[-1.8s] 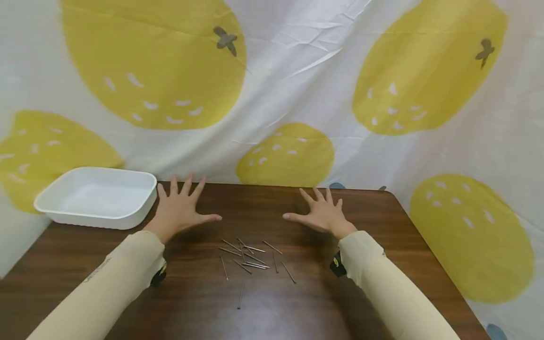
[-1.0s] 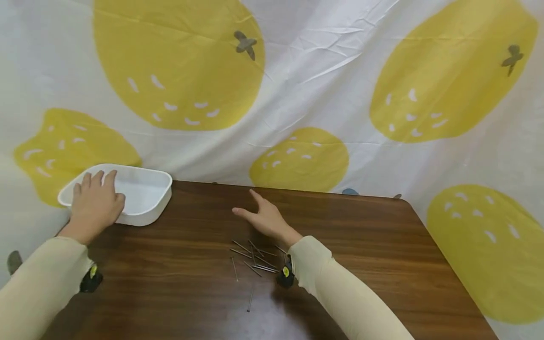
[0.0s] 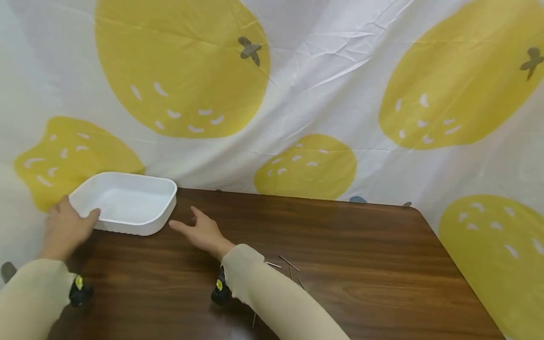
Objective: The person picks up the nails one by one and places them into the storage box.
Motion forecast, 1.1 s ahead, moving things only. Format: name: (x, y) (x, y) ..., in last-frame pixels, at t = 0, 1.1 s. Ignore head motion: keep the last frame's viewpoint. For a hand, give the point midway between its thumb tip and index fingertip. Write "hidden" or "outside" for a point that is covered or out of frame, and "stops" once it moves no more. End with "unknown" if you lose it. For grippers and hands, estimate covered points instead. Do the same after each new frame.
white plastic storage box: (122, 203) (154, 205)
left hand: (93, 203) (112, 208)
right hand: (191, 211) (209, 203)

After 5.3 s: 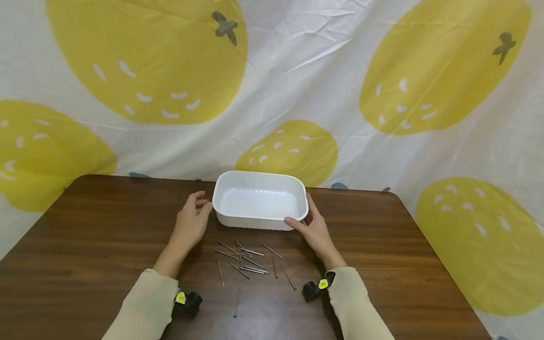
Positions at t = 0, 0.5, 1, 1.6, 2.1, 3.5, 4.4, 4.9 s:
long steel nail: (237, 302) (237, 302) (237, 302) (237, 302) hidden (238, 285) (244, 218) (244, 197)
left hand: (215, 196) (216, 240) (224, 267) (239, 284) (240, 289) (237, 279) (246, 216) (248, 197)

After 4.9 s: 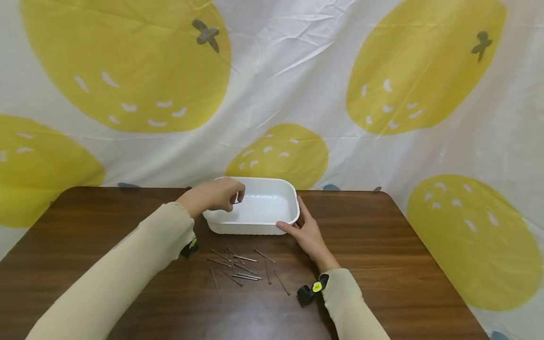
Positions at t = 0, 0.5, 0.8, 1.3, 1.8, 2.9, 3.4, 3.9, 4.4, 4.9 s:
left hand: (239, 202) (238, 198) (236, 197) (238, 197) (236, 199) (234, 202) (229, 229) (228, 258) (224, 275) (223, 279)

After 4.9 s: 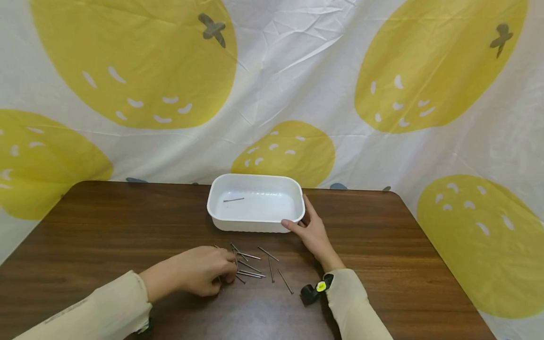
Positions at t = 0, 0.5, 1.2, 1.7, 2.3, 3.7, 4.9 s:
long steel nail: (220, 280) (220, 282) (226, 271) (230, 264) (235, 242) (237, 200) (232, 203)
left hand: (226, 275) (223, 276) (223, 274) (231, 260) (247, 235) (243, 199) (248, 190)

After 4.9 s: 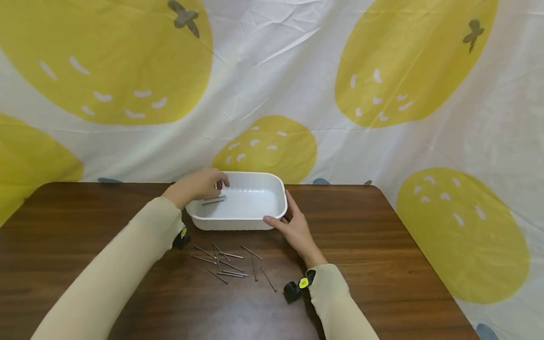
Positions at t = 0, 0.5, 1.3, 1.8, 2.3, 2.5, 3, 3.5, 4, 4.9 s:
long steel nail: (204, 260) (204, 260) (204, 260) (204, 260) (204, 260) (206, 260) (206, 260) (206, 262) (207, 262) (217, 240)
left hand: (230, 188) (215, 191) (197, 227) (204, 247) (207, 254) (209, 254) (206, 253) (209, 255) (209, 257) (220, 233)

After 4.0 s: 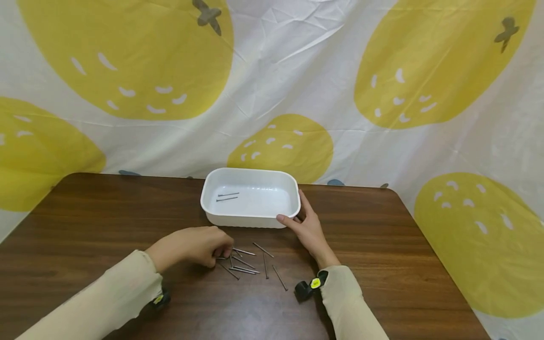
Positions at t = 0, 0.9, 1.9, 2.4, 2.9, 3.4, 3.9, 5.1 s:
long steel nail: (221, 258) (231, 236) (237, 196) (237, 196) (236, 199) (233, 199) hidden (231, 202)
left hand: (222, 252) (233, 229) (243, 196) (242, 195) (241, 197) (238, 198) (237, 201) (243, 197)

